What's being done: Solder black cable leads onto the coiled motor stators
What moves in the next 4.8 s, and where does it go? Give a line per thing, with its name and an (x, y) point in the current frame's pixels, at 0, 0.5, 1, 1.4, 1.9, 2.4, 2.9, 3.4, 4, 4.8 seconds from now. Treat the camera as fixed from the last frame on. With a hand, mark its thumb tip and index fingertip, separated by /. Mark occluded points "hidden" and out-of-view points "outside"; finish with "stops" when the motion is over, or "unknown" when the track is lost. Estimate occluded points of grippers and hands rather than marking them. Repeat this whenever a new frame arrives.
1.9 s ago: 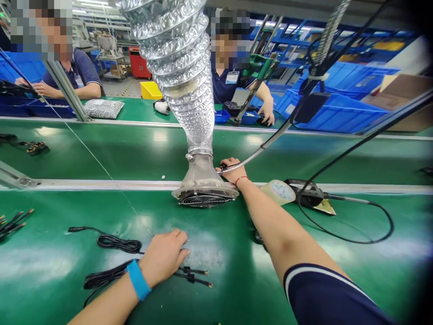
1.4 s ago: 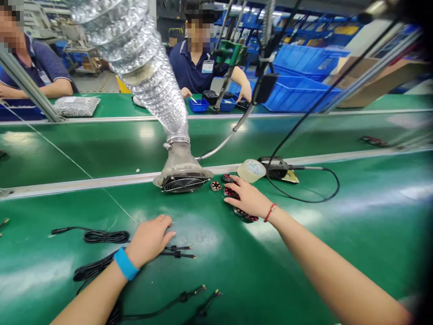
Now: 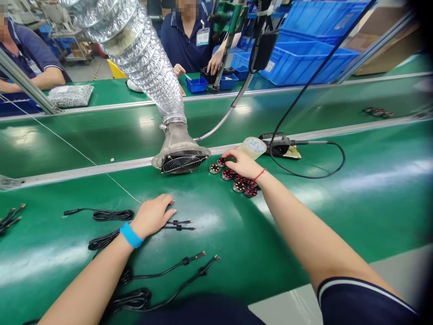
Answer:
soldering iron: (295, 143) (295, 143) (302, 141) (287, 196) (226, 210) (205, 223) (203, 222) (213, 214) (218, 210) (207, 215)
copper-coiled stator: (214, 168) (214, 168) (214, 168) (214, 168) (201, 207) (189, 218) (188, 222) (193, 216) (195, 214) (191, 217)
red-coiled stator: (222, 162) (235, 184) stops
thin silver solder wire: (95, 163) (95, 163) (95, 163) (98, 172) (105, 165) (100, 166) (109, 173) (107, 175) stops
left hand: (173, 209)/(170, 207) (175, 206)/(175, 212) (174, 207)/(175, 213) (179, 220)/(175, 229) (178, 210)/(180, 216) (182, 216)/(180, 218) (178, 217)/(179, 219) (188, 223)/(181, 226) (189, 221)/(186, 225) (182, 217)/(180, 222)
right hand: (223, 164)/(219, 161) (264, 147)/(260, 145) (303, 125)/(303, 120) (270, 189)/(276, 171) (210, 207)/(203, 195) (187, 227)/(185, 213) (190, 228)/(186, 216) (192, 226)/(196, 210) (193, 224)/(203, 206) (193, 224)/(193, 206)

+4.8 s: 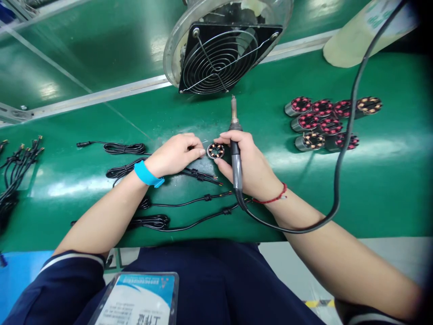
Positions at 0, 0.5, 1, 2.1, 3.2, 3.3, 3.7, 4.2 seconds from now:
soldering iron: (236, 153) (233, 154) (252, 149) (256, 155) (253, 153) (255, 150) (268, 160) (298, 165)
copper-coiled stator: (216, 151) (217, 151) (225, 146) stops
thin silver solder wire: (105, 103) (111, 100) (111, 92) (108, 95) (109, 104) (109, 100) (108, 106) (114, 111)
left hand: (203, 152)/(200, 159) (203, 138)/(200, 147) (198, 176)/(200, 172) (211, 144)/(205, 154) (202, 153)/(204, 156) (199, 151)/(202, 155) stops
right hand: (217, 161)/(220, 138) (217, 163)/(216, 140) (236, 156)/(232, 129) (218, 155)/(236, 128) (225, 153)/(235, 128) (228, 153)/(238, 126) (239, 146)/(241, 121) (253, 153)/(245, 149)

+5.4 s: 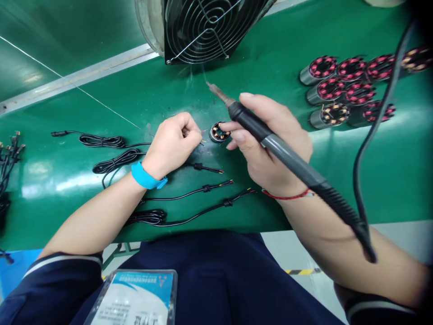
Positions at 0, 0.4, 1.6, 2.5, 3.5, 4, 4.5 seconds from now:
soldering iron: (281, 149) (239, 141) (320, 182) (305, 180) (245, 137) (246, 129) (243, 141)
thin silver solder wire: (91, 96) (88, 95) (91, 73) (107, 80) (102, 68) (90, 87) (87, 64)
left hand: (192, 135)/(194, 139) (191, 135)/(194, 139) (200, 130)/(201, 135) (202, 126)/(202, 134) (200, 126)/(202, 131) (195, 124)/(202, 126) (202, 128)/(200, 134)
right hand: (232, 135)/(235, 101) (212, 137)/(206, 111) (259, 155)/(272, 127) (252, 157)/(254, 139) (222, 132)/(218, 102) (223, 131)/(224, 96) (213, 136)/(215, 103)

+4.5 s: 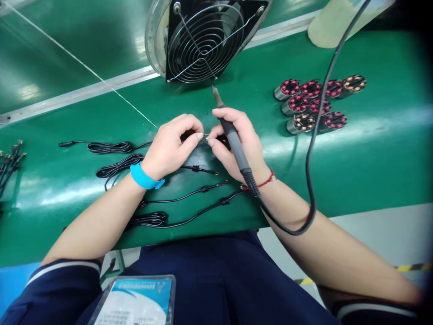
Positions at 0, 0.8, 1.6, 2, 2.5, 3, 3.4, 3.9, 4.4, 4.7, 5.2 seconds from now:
soldering iron: (235, 144) (291, 170) (295, 182) (294, 178) (262, 155) (226, 139) (229, 143) (244, 140) (248, 139) (241, 142) (232, 139)
bundled black cable: (110, 147) (112, 147) (119, 146) (118, 145) (115, 146) (113, 147) stops
thin silver solder wire: (105, 82) (109, 94) (128, 105) (128, 103) (123, 100) (115, 95) (107, 97) (114, 89) (112, 95) (113, 96) (111, 99)
left hand: (200, 135)/(198, 139) (197, 143)/(198, 149) (200, 141)/(198, 147) (198, 141)/(198, 147) (198, 141)/(198, 146) (198, 139)/(199, 144) (196, 135)/(196, 139) (203, 140)/(204, 146) (199, 145)/(203, 151) (198, 145)/(201, 151) (197, 144)/(200, 149)
right hand: (209, 142)/(210, 114) (245, 155)/(248, 134) (246, 169)/(250, 157) (253, 167)/(257, 151) (226, 143)/(216, 125) (213, 139)/(203, 121) (213, 145)/(209, 122) (212, 145)/(217, 114) (219, 143)/(220, 114) (221, 147)/(213, 123) (214, 140)/(210, 116)

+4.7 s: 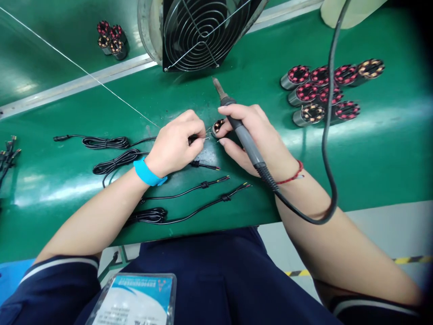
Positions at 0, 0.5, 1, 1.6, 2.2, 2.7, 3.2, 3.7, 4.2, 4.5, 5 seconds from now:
soldering iron: (244, 135) (234, 131) (293, 183) (294, 182) (294, 177) (264, 146) (230, 134) (232, 133) (226, 131) (222, 135) (218, 140)
copper-coiled stator: (220, 128) (216, 134) (218, 130) (218, 130) (218, 130) (217, 131) (215, 131) (218, 132) (215, 134) (213, 136) (210, 135)
thin silver solder wire: (105, 86) (103, 89) (110, 91) (119, 96) (120, 97) (114, 91) (109, 88) (108, 88) (90, 101) (89, 106) (92, 102)
left hand: (197, 139)/(201, 145) (197, 138)/(200, 144) (200, 132)/(198, 141) (199, 134)/(199, 142) (199, 132)/(200, 140) (199, 132)/(202, 138) (196, 132)/(203, 137) (205, 136)/(206, 137) (192, 130)/(190, 136) (198, 133)/(194, 140) (198, 126)/(193, 141)
right hand: (222, 141)/(214, 115) (215, 134)/(211, 107) (245, 161)/(256, 150) (242, 166)/(251, 154) (248, 160)/(257, 144) (224, 139)/(219, 112) (217, 136)/(206, 115) (217, 139)/(209, 115) (212, 143)/(205, 113) (213, 145)/(203, 118) (208, 141)/(197, 120)

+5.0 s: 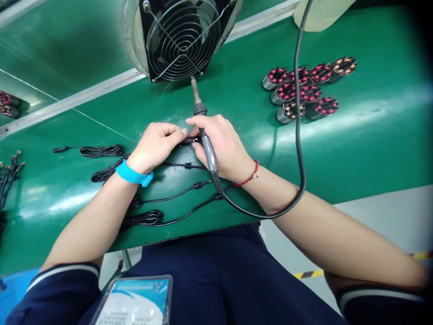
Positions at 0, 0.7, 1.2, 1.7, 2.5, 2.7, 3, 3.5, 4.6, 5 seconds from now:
soldering iron: (206, 143) (230, 130) (232, 131) (233, 132) (296, 112) (242, 128) (296, 106) (216, 135) (203, 144) (218, 133)
copper-coiled stator: (198, 138) (154, 114) (145, 108) stops
copper-coiled stator: (291, 111) (291, 111) (291, 111) (291, 111) (291, 111) (291, 111) (277, 115) (203, 133) (191, 144) (198, 135)
bundled black cable: (102, 151) (82, 159) (77, 160) (74, 160) (83, 158) stops
thin silver solder wire: (88, 116) (43, 120) (24, 109) outside (41, 90) (53, 89) (63, 95) (61, 100) (76, 104) (74, 101)
left hand: (187, 131)/(184, 145) (136, 97)/(135, 102) (121, 122)/(121, 102) (111, 106)/(119, 113) (195, 147)/(193, 157) (188, 141)/(190, 146) (184, 138)/(186, 144) (180, 139)/(184, 133) (179, 138)/(182, 143) (188, 139)/(190, 135)
right hand: (197, 144)/(185, 125) (211, 133)/(210, 106) (213, 133)/(210, 105) (213, 129)/(209, 106) (278, 116)/(273, 97) (230, 135)/(221, 116) (277, 116)/(271, 89) (212, 141)/(196, 124) (192, 152)/(183, 133) (196, 147)/(199, 116)

